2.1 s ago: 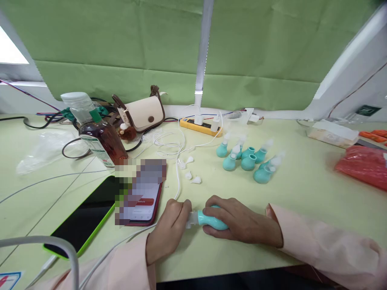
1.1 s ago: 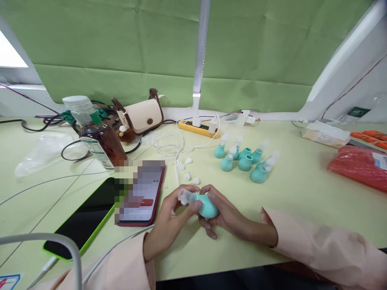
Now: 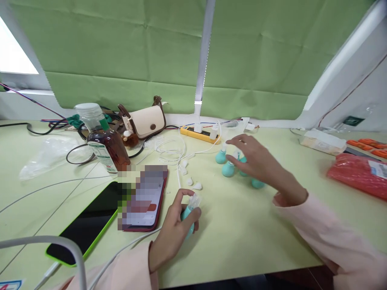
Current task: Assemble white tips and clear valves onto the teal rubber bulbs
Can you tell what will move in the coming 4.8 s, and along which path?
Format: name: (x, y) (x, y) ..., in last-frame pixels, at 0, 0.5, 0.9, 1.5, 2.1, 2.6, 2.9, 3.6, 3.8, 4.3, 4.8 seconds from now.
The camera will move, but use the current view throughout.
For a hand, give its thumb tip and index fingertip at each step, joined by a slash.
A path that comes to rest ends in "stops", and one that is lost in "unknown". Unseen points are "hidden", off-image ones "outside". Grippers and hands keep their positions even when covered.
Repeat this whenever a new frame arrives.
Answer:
teal rubber bulb: (188, 221) (190, 216) (186, 212) (188, 215) (188, 220) (209, 156) (210, 159) (206, 160) stops
clear plastic valve: (194, 202) (201, 208) (197, 201) (202, 204) (200, 209) (215, 147) (214, 150) (209, 151) stops
white tip: (197, 186) (197, 186) (200, 180) (212, 197) (209, 203) (221, 140) (217, 144) (210, 146) stops
teal bulb with white tip: (229, 169) (214, 170) (212, 178) stops
clear plastic valve: (183, 170) (183, 170) (183, 170) (183, 170) (183, 170) (183, 170) (183, 170) (183, 170) (184, 173) (187, 183) (198, 207)
left hand: (200, 205)/(197, 198) (205, 216)/(203, 207) (202, 206)/(200, 198) (205, 212)/(206, 203) (202, 217)/(202, 205) (193, 202)/(188, 179) (197, 207)/(202, 192) (200, 216)/(210, 216) (201, 219)/(210, 222) (192, 195)/(188, 184) (206, 210)/(202, 204)
right hand: (231, 155)/(228, 145) (206, 174)/(204, 171) (200, 183)/(197, 181) (213, 203)/(216, 199) (210, 206)/(217, 206) (216, 146)/(222, 145) (212, 149)/(214, 149) (196, 164)/(189, 158) (184, 175)/(180, 171) (191, 184)/(186, 183) (208, 184)/(203, 179)

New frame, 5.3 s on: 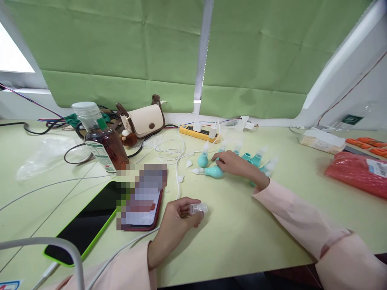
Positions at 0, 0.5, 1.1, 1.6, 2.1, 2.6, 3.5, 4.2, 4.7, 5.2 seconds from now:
teal bulb with white tip: (212, 172) (208, 189) stops
clear plastic valve: (198, 209) (201, 212) (198, 206) (200, 210) (199, 209) (199, 212) (202, 208) (205, 217) (201, 207) (198, 208)
left hand: (206, 213)/(204, 205) (206, 218)/(206, 209) (205, 212)/(200, 202) (208, 215)/(206, 208) (208, 214)/(206, 207) (207, 216)/(204, 208) (206, 215)/(206, 201) (210, 221)/(212, 211) (206, 212)/(203, 205) (204, 213)/(202, 204)
right hand: (219, 161)/(212, 163) (216, 170)/(211, 168) (207, 205)/(204, 203) (208, 213)/(203, 206) (207, 210)/(200, 206) (210, 214)/(201, 209) (207, 216)/(198, 196) (203, 223)/(201, 220) (229, 167)/(229, 162) (258, 168)/(250, 169)

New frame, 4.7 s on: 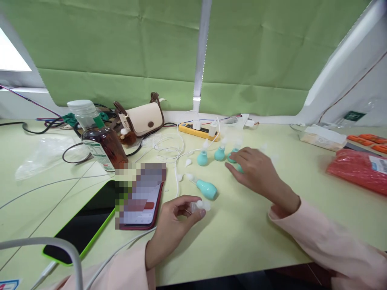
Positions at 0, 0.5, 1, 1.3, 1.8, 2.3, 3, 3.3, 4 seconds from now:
teal rubber bulb: (241, 168) (244, 167) (224, 166) (223, 185) (217, 208) (217, 206) (221, 208) (221, 212) (219, 221)
clear plastic valve: (200, 206) (197, 207) (197, 200) (196, 198) (194, 200) (196, 202) (201, 209) (206, 217) (199, 210)
left hand: (204, 211)/(202, 203) (203, 212)/(201, 203) (202, 203)/(200, 199) (201, 198)/(199, 197) (197, 197)/(198, 204) (200, 204)/(200, 201) (207, 218)/(207, 207) (206, 225)/(215, 220) (204, 212)/(202, 207)
right hand: (229, 165)/(229, 160) (258, 165)/(250, 167) (232, 168)/(230, 158) (231, 171)/(226, 174) (202, 219)/(206, 205) (206, 212)/(209, 201) (214, 234)/(209, 205) (217, 238)/(208, 213) (214, 221)/(208, 205)

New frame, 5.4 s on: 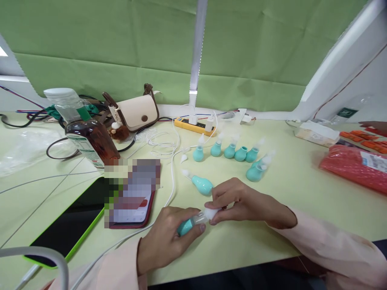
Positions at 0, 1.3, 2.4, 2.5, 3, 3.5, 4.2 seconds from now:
teal rubber bulb: (186, 227) (203, 169) stops
clear plastic valve: (200, 217) (206, 160) stops
white tip: (210, 212) (208, 154) stops
teal rubber bulb: (241, 154) (241, 154) (241, 154) (241, 154) (241, 154) (241, 154) (227, 193)
left hand: (205, 225)/(204, 229) (194, 216)/(201, 209) (194, 222)/(205, 220) (194, 222)/(205, 221) (195, 224)/(206, 222) (195, 225)/(206, 223) (193, 218)/(201, 219)
right hand: (214, 226)/(206, 216) (204, 160)/(216, 167) (243, 151)/(240, 142) (243, 150)/(240, 143) (245, 149)/(240, 148) (249, 146)/(242, 144) (237, 185)/(229, 184)

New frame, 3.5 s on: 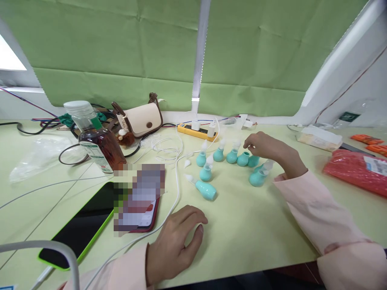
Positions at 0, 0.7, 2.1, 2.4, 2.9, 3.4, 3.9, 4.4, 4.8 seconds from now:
teal rubber bulb: (243, 160) (231, 197) (234, 195) stops
clear plastic valve: hidden hidden hidden hidden (218, 214) (212, 211) (211, 205) (211, 205) (209, 207)
left hand: (200, 229)/(211, 227) (198, 223)/(205, 224) (162, 200)/(175, 198) (167, 195)/(180, 197) (203, 208)/(195, 207) (204, 202)/(196, 201) stops
right hand: (251, 151)/(244, 149) (240, 189)/(233, 188) (189, 154)/(183, 157) (186, 148)/(177, 153) (218, 222)/(215, 215) (211, 219)/(214, 205) (211, 216)/(207, 195) (211, 212)/(210, 200) (208, 215)/(208, 202)

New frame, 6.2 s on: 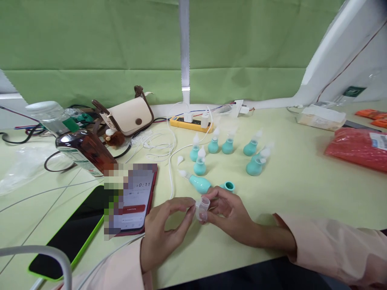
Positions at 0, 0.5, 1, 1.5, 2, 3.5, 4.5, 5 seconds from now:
teal rubber bulb: (228, 188) (228, 188) (228, 188) (228, 188) (228, 188) (200, 224) (196, 229) (197, 224)
clear plastic valve: (203, 209) (204, 208) (209, 208) (240, 175) (239, 173) (220, 214) (217, 214) (213, 209)
left hand: (191, 213)/(188, 211) (190, 222)/(187, 224) (197, 234)/(189, 192) (198, 228)/(211, 209) (209, 224)/(225, 205) (206, 233)/(215, 241) (214, 227)/(209, 214) (212, 221)/(210, 210)
right hand: (201, 223)/(209, 206) (202, 217)/(211, 206) (207, 218)/(214, 208) (240, 181)/(225, 172) (237, 180)/(227, 171) (228, 221)/(216, 214) (221, 226)/(208, 211) (212, 215)/(207, 206)

